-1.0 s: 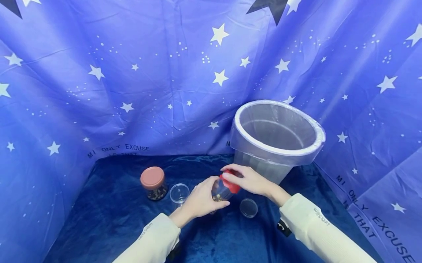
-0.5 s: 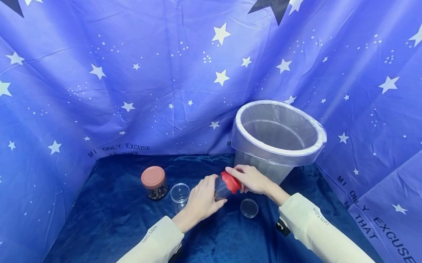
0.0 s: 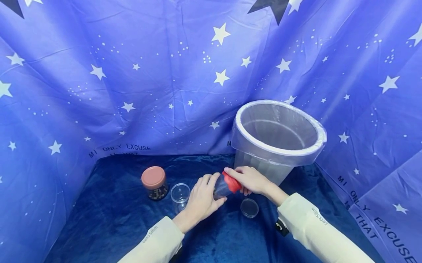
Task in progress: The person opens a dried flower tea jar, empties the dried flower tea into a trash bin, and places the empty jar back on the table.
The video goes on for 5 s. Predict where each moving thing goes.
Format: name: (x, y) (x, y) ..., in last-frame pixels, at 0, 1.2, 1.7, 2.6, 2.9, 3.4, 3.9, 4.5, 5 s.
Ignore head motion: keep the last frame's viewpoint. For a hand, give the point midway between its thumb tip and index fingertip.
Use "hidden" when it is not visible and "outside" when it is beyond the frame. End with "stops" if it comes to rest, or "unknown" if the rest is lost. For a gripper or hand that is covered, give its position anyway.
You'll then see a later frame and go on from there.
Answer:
clear plastic tea jar: (220, 190) (222, 201) (225, 193) (223, 191) (223, 191) (221, 190) (216, 184) (211, 179) (212, 177)
red jar lid: (231, 181) (235, 185) (237, 186) (234, 182) (233, 182) (232, 181) (234, 172) (235, 172) (231, 183)
left hand: (228, 187) (232, 193) (234, 192) (232, 190) (231, 190) (229, 190) (224, 185) (218, 178) (217, 175)
right hand: (234, 177) (234, 172) (238, 177) (234, 177) (232, 177) (234, 177) (237, 168) (239, 168) (236, 181)

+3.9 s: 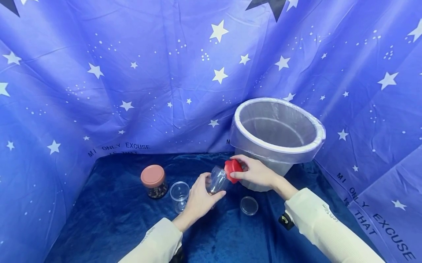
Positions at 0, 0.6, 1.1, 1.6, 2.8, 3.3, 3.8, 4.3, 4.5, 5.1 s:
clear plastic tea jar: (215, 183) (210, 177) (211, 175) (211, 174) hidden (213, 174) stops
red jar lid: (233, 170) (234, 170) (230, 181) (229, 185) (228, 193) stops
left hand: (223, 183) (217, 176) stops
right hand: (236, 167) (238, 166) (235, 179) (235, 182) (231, 192) stops

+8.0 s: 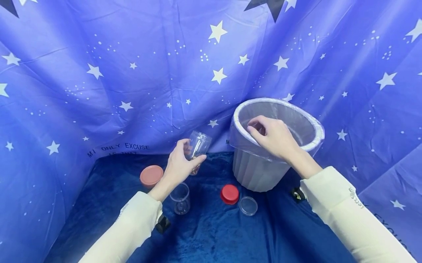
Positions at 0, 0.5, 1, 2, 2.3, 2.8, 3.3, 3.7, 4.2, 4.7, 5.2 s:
clear plastic tea jar: (197, 149) (198, 147) (199, 145) (209, 146) (209, 145) (210, 138) (218, 130) (225, 122) (234, 121) (236, 120) (240, 119)
left hand: (202, 148) (204, 146) (204, 144) (214, 146) (214, 145) (216, 139) (223, 129) (230, 122) (236, 119) (236, 118) (241, 112)
right hand: (255, 126) (272, 121) (298, 116) (324, 125) (324, 128) stops

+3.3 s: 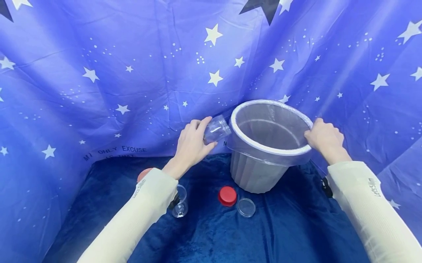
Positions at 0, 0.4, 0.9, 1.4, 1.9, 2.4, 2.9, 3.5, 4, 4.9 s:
clear plastic tea jar: (214, 131) (222, 124) (231, 122) (233, 122) (236, 121) (240, 120) (242, 120) (238, 121) stops
left hand: (219, 130) (226, 123) (233, 120) (233, 120) (237, 114) (242, 113) (246, 113) (239, 116) (233, 118) (231, 118)

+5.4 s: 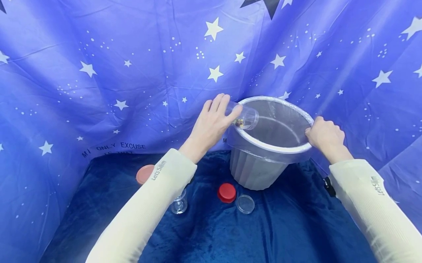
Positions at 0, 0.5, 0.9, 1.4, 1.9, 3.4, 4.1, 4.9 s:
clear plastic tea jar: (241, 115) (245, 116) (244, 116) (240, 115) (242, 113) (248, 118) stops
left hand: (239, 111) (242, 108) (241, 109) (234, 114) (236, 114) (250, 106) (250, 109) (243, 113)

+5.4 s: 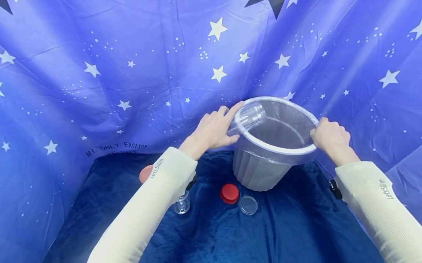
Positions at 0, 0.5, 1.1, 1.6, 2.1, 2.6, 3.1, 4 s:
clear plastic tea jar: (247, 118) (246, 117) (246, 119) (239, 117) (224, 112) (213, 115) (203, 124) (190, 139)
left hand: (246, 118) (247, 119) (250, 118) (243, 117) (230, 113) (217, 115) (207, 125) (194, 140)

